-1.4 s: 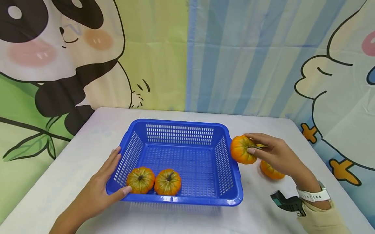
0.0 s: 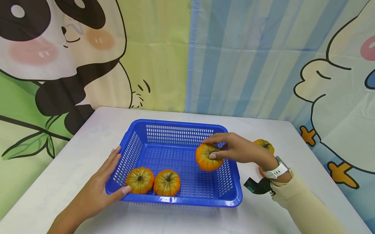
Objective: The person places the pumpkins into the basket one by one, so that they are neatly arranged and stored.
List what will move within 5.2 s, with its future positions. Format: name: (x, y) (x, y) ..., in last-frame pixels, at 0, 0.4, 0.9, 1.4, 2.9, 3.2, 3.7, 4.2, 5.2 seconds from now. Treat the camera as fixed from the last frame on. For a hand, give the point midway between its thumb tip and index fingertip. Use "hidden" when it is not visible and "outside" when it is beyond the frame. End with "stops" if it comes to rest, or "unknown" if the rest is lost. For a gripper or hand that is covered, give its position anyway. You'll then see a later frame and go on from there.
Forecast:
small orange pumpkin: (209, 157) (207, 159) (201, 159) (194, 163) (194, 184) stops
right hand: (205, 151) (201, 154) (194, 154) (187, 159) (187, 176) (188, 176) (185, 170) (185, 159) (221, 131)

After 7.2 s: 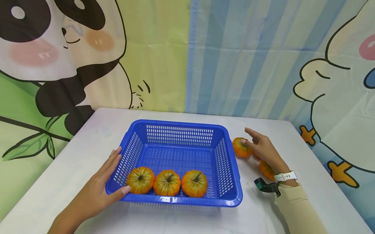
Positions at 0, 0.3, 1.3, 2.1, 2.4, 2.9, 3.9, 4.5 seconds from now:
small orange pumpkin: (242, 148) (240, 150) (240, 147) (241, 140) (242, 139) (237, 136) (211, 128) (191, 127)
right hand: (243, 134) (238, 142) (238, 140) (241, 132) (243, 131) (238, 129) (209, 120) (187, 121)

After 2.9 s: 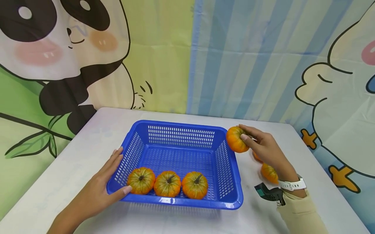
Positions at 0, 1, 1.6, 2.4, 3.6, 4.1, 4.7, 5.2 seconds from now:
small orange pumpkin: (238, 139) (212, 131) (192, 130) (176, 139) (147, 147) (143, 151) (150, 156) (149, 157)
right hand: (239, 131) (211, 122) (188, 123) (168, 136) (138, 142) (135, 146) (143, 151) (141, 153)

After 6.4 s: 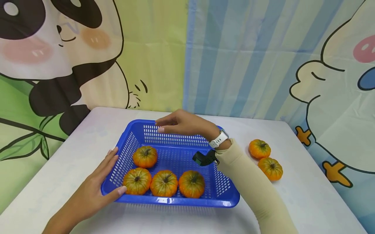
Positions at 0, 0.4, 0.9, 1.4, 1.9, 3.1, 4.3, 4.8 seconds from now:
small orange pumpkin: (271, 169) (271, 169) (271, 169) (271, 169) (271, 169) (269, 169) (264, 166) (253, 159)
right hand: (155, 128) (179, 124) (208, 134) (230, 142) (246, 148) (270, 160) (266, 156) (258, 149)

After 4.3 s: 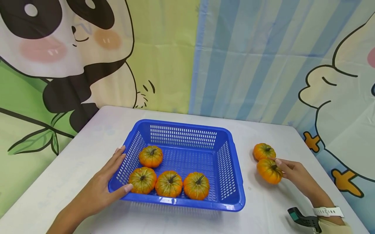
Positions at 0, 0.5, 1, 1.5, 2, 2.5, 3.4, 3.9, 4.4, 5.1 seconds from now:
small orange pumpkin: (270, 171) (260, 163) (254, 156) (252, 149) (239, 143) (223, 140) (206, 132) (189, 131) (179, 142) (177, 157)
right hand: (273, 161) (264, 153) (256, 146) (254, 138) (241, 133) (225, 130) (205, 121) (186, 123) (173, 135) (167, 153)

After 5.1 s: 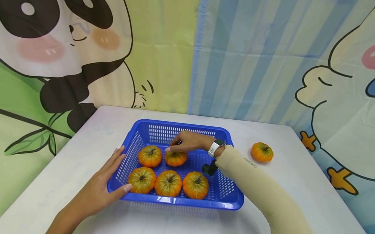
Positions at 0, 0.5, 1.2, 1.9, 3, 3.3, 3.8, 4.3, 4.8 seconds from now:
right hand: (166, 152) (165, 155) (166, 157) (172, 147) (208, 138) (219, 136) (241, 139) (261, 138) (271, 140)

